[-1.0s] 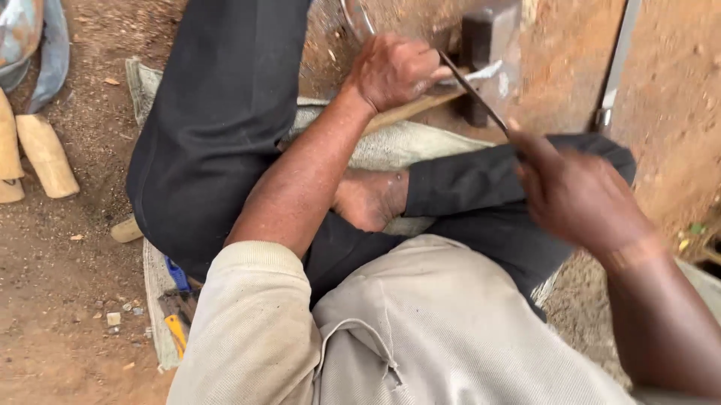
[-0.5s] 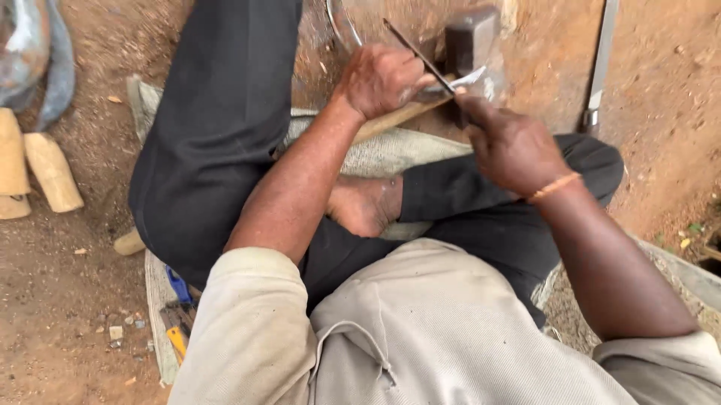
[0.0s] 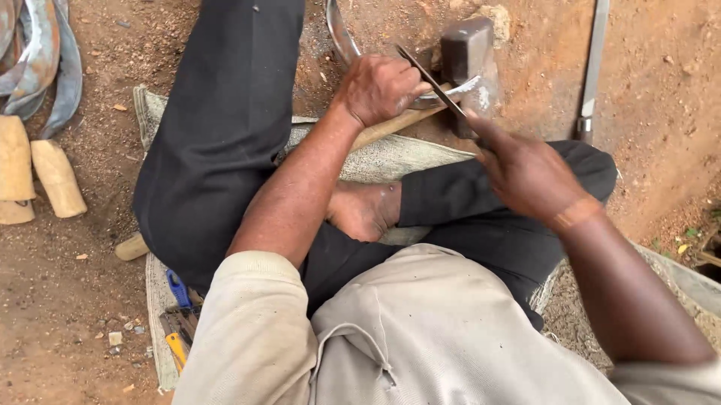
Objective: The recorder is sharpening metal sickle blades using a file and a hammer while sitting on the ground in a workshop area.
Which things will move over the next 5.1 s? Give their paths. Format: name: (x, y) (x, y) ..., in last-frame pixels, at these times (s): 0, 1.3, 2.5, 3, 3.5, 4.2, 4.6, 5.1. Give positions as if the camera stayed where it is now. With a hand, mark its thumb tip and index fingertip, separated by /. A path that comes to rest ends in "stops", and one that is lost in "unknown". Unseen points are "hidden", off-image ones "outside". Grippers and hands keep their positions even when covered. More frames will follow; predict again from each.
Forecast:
dark metal hand file: (446, 100) (466, 121) (449, 116) (424, 63) (454, 89) (518, 89) (522, 76) (501, 95)
curved sickle with yellow handle: (374, 81) (376, 82) (376, 86) (380, 69) (379, 46) (361, 68) (353, 67) (342, 68)
left hand: (431, 85)/(407, 85) (427, 88)/(405, 90) (422, 94)/(400, 94) (425, 92)/(417, 86) (439, 63)/(415, 65) outside (396, 76)/(384, 67) (391, 81)/(373, 82)
right hand: (488, 158)/(478, 119) (500, 181)/(491, 138) (482, 172)/(472, 134) (453, 123)/(445, 84) (457, 158)/(480, 113) (500, 170)/(521, 123) (505, 151)/(520, 111) (492, 162)/(502, 128)

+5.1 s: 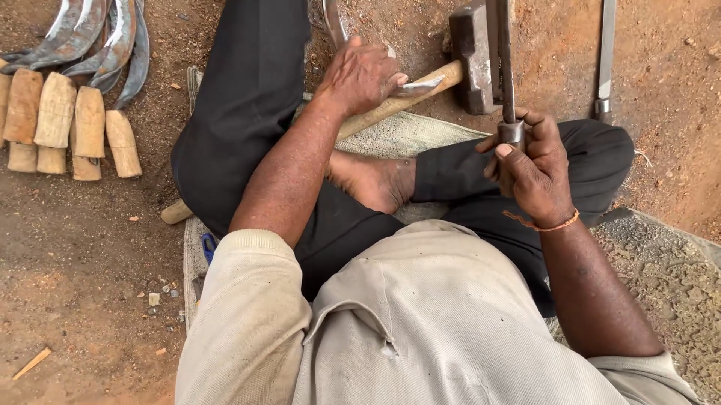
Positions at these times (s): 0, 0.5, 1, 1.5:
dark metal hand file: (508, 79) (505, 101) (453, 90) (448, 101)
curved sickle with yellow handle: (358, 65) (350, 63) (348, 74) (342, 73)
left hand: (404, 76)/(388, 78) (384, 86)/(383, 52) (399, 78)/(381, 78) (411, 82)/(388, 81)
right hand: (502, 146)/(511, 112) (517, 167)/(517, 136) (487, 146)/(485, 106) (492, 152)/(480, 113)

